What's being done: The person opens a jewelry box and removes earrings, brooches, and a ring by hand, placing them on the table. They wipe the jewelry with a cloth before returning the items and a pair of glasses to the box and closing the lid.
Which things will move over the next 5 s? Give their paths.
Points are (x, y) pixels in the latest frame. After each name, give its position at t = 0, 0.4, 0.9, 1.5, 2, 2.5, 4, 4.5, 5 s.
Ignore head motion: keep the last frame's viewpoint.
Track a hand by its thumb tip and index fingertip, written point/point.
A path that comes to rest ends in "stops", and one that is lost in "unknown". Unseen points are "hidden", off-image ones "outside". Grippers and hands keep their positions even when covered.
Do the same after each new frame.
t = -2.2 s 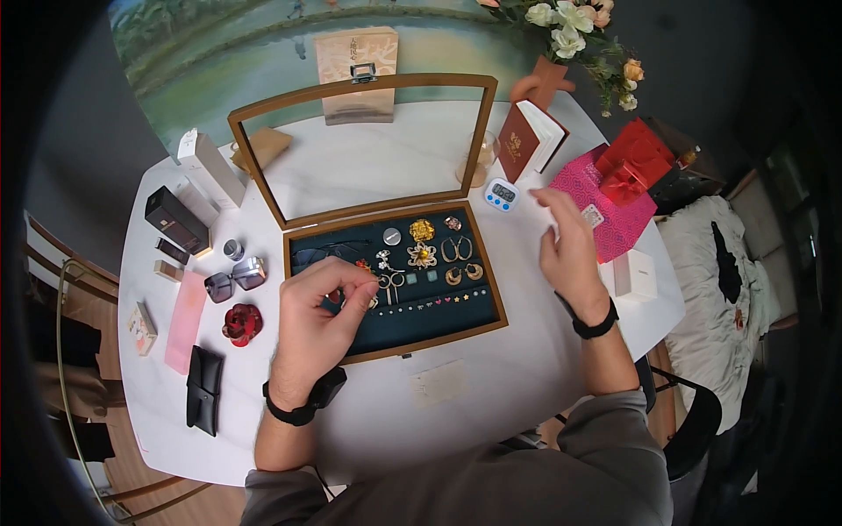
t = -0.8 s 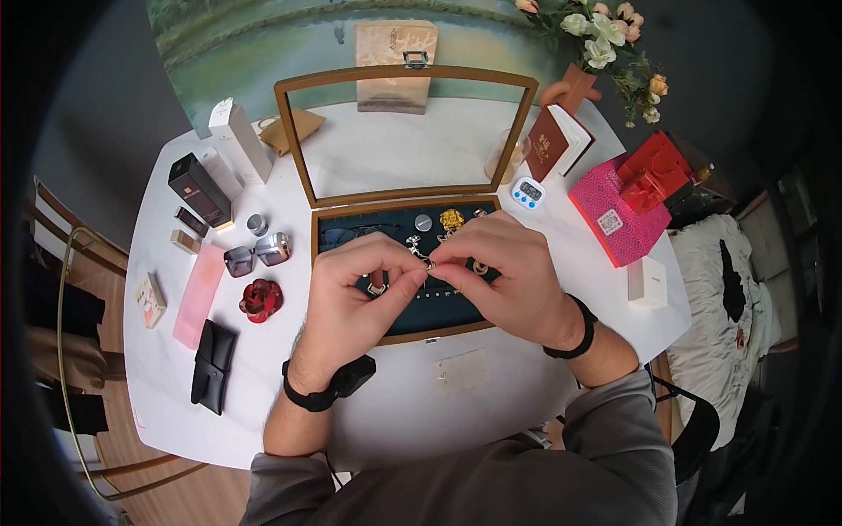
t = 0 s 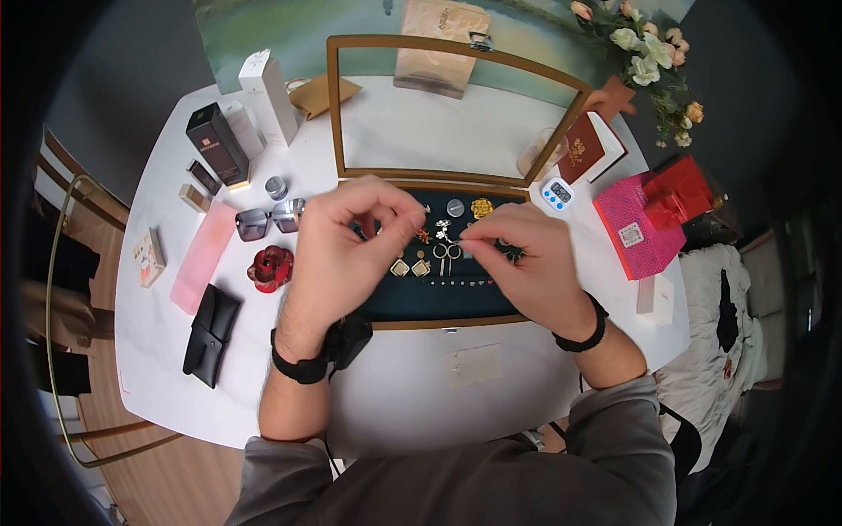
small stud earring: (459, 242) (424, 279) (421, 283) (422, 283) (421, 282) (411, 279) hidden hidden hidden
small stud earring: (428, 210) (392, 188) (402, 193) (408, 196) (410, 198) (431, 219) hidden hidden hidden
left hand: (416, 218)/(415, 215) (380, 198)/(376, 197) (389, 204)/(385, 201) (393, 207)/(390, 204) (396, 209)/(392, 204) (417, 223)/(416, 218) (388, 216)/(387, 206) stops
right hand: (465, 249)/(468, 245) (430, 279)/(432, 280) (428, 283)/(428, 282) (431, 282)/(429, 281) (430, 282)/(429, 283) (454, 236)/(454, 223) (420, 281)/(420, 283) stops

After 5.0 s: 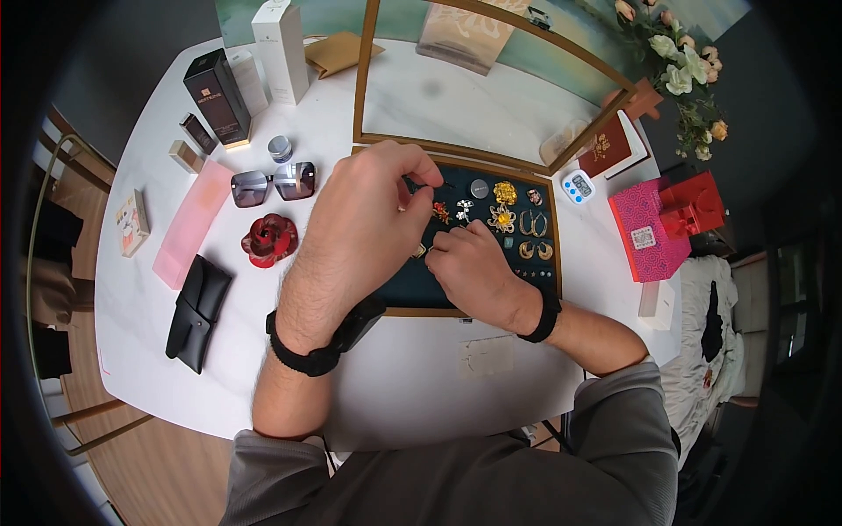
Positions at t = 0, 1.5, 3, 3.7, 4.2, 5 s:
left hand: (424, 192)/(426, 181) (496, 260)/(498, 250) (533, 315)/(535, 312) (522, 321)/(523, 319) (502, 281)/(499, 283) (501, 284)/(499, 279)
right hand: (441, 266)/(438, 269) (500, 363)/(501, 361) (559, 318)/(558, 316) (544, 328)/(549, 330) (502, 349)/(498, 348) (486, 365)/(484, 361)

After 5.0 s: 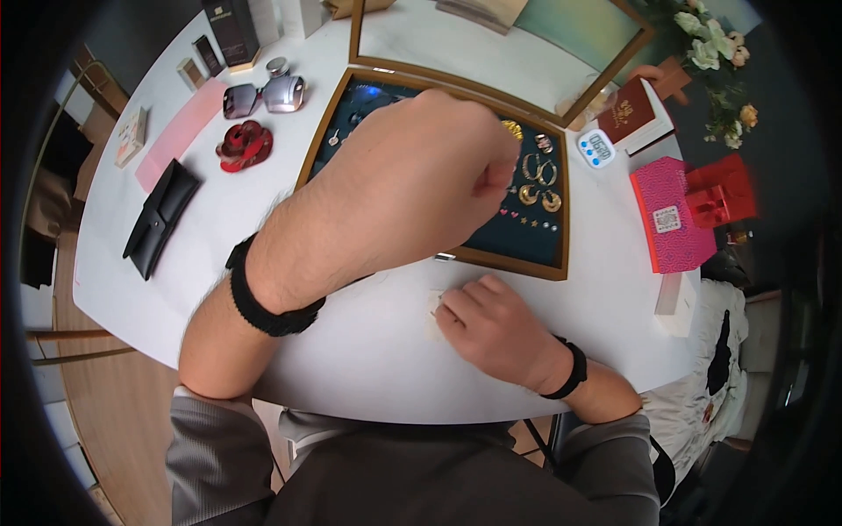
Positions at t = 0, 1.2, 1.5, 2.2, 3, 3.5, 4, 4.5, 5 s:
small stud earring: hidden (538, 248) (542, 251) (547, 245) (558, 244) (475, 165) (396, 183) (387, 183) (387, 187)
small stud earring: hidden (533, 252) (537, 251) (541, 245) (552, 243) (392, 75) (364, 68) hidden hidden
left hand: (477, 184)/(474, 176) (524, 245)/(532, 240) (526, 251)/(532, 245) (531, 248)/(527, 241) (539, 248)/(542, 240) (372, 77)/(366, 77) (330, 73)/(325, 72) stops
right hand: (459, 323)/(457, 317) (549, 257)/(555, 262) (554, 254)/(562, 254) (556, 253)/(566, 252) (559, 254)/(571, 250) (491, 171)/(496, 167) (407, 185)/(406, 183) (396, 183)/(397, 186) (395, 186)/(394, 189)

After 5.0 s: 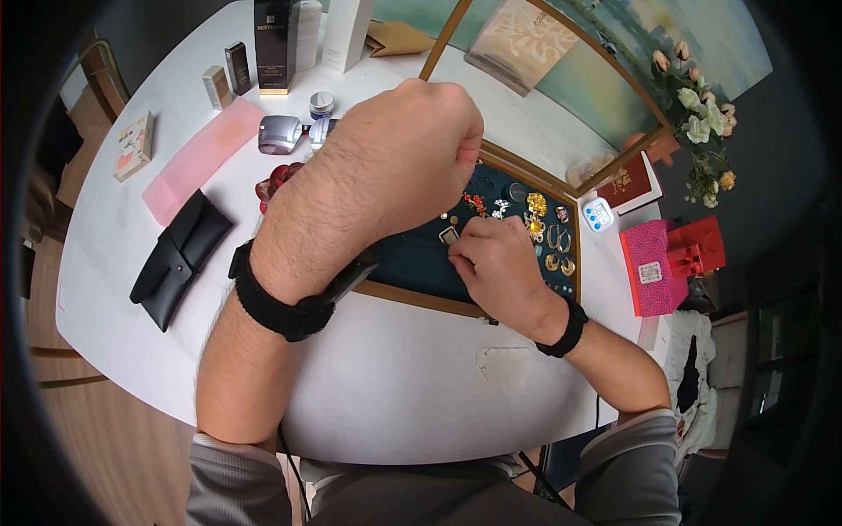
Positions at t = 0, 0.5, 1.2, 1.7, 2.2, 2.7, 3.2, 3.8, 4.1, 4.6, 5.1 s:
small stud earring: hidden hidden (489, 209) (440, 248) (444, 247) hidden hidden hidden hidden hidden hidden
left hand: (447, 156)/(440, 155) (470, 176)/(465, 174) (460, 192)/(463, 183) (437, 173)/(447, 163) (434, 171)/(447, 162) (445, 174)/(456, 163) (486, 211)/(493, 200) (488, 231)/(492, 221) (499, 249)/(505, 239) (555, 307)/(557, 302) (534, 270)/(532, 269)
right hand: (456, 257)/(456, 259) (516, 207)/(521, 190) (495, 217)/(501, 211) (450, 248)/(450, 248) (457, 253)/(451, 250) (486, 253)/(481, 250) (518, 363)/(517, 361) (499, 365)/(496, 356) (504, 357)/(505, 349) (565, 304)/(571, 302) (556, 309)/(561, 306)

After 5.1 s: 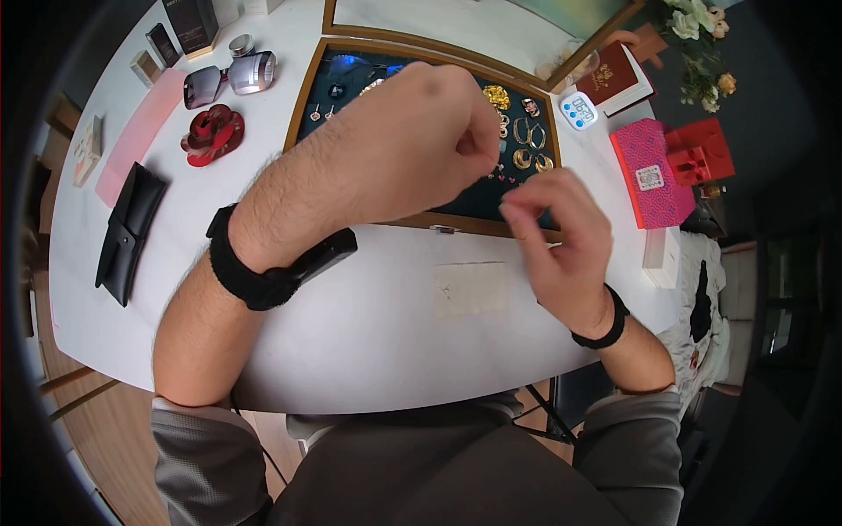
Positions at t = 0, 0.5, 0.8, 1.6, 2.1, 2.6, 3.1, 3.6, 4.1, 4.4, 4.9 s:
small stud earring: hidden hidden hidden hidden (473, 83) (520, 165) (512, 156) (516, 147) (439, 41) (366, 138) (358, 151)
small stud earring: (447, 291) (447, 291) hidden hidden hidden (521, 171) (526, 157) (517, 143) (420, 31) outside (347, 5)
left hand: (473, 153)/(472, 153) (468, 142)/(464, 133) (468, 142)/(459, 134) (455, 110)/(448, 104) (455, 100)/(451, 107) (487, 167)/(490, 157) (486, 155)/(487, 150) (488, 146)/(489, 141) (404, 40)/(401, 46) (325, 7)/(317, 14) (343, 16)/(336, 23)
right hand: (515, 203)/(520, 197) (465, 295)/(462, 293) (465, 295)/(459, 291) (466, 298)/(461, 294) (473, 274)/(472, 269) (518, 187)/(525, 182) (524, 176)/(524, 159) (518, 157)/(526, 145) (450, 50)/(453, 40) (371, 131)/(373, 136) (366, 152)/(367, 153)

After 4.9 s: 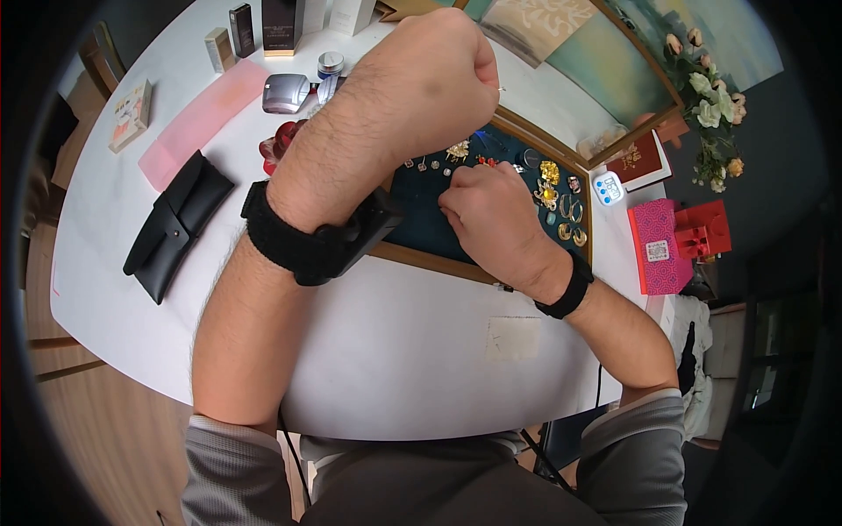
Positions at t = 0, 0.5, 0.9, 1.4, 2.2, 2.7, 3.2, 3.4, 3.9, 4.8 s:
small stud earring: (503, 89) (507, 97) (516, 116) (526, 140) (431, 201) (430, 203) (460, 210) (473, 213) (511, 223) (511, 223)
left hand: (487, 92)/(474, 93) (493, 98)/(477, 98) (492, 121)/(481, 117) (505, 138)/(497, 134) (438, 114)/(450, 104) (436, 115)/(452, 105) (484, 124)/(486, 114) (543, 200)/(539, 191) (496, 353)/(500, 343) (506, 354)/(514, 350)
right hand: (451, 208)/(452, 209) (457, 218)/(451, 215) (508, 167)/(510, 156) (528, 146)/(525, 141) (441, 198)/(440, 203) (450, 208)/(440, 213) (526, 235)/(525, 230) (590, 238)/(596, 233) (619, 256)/(625, 255) (626, 256)/(632, 256)

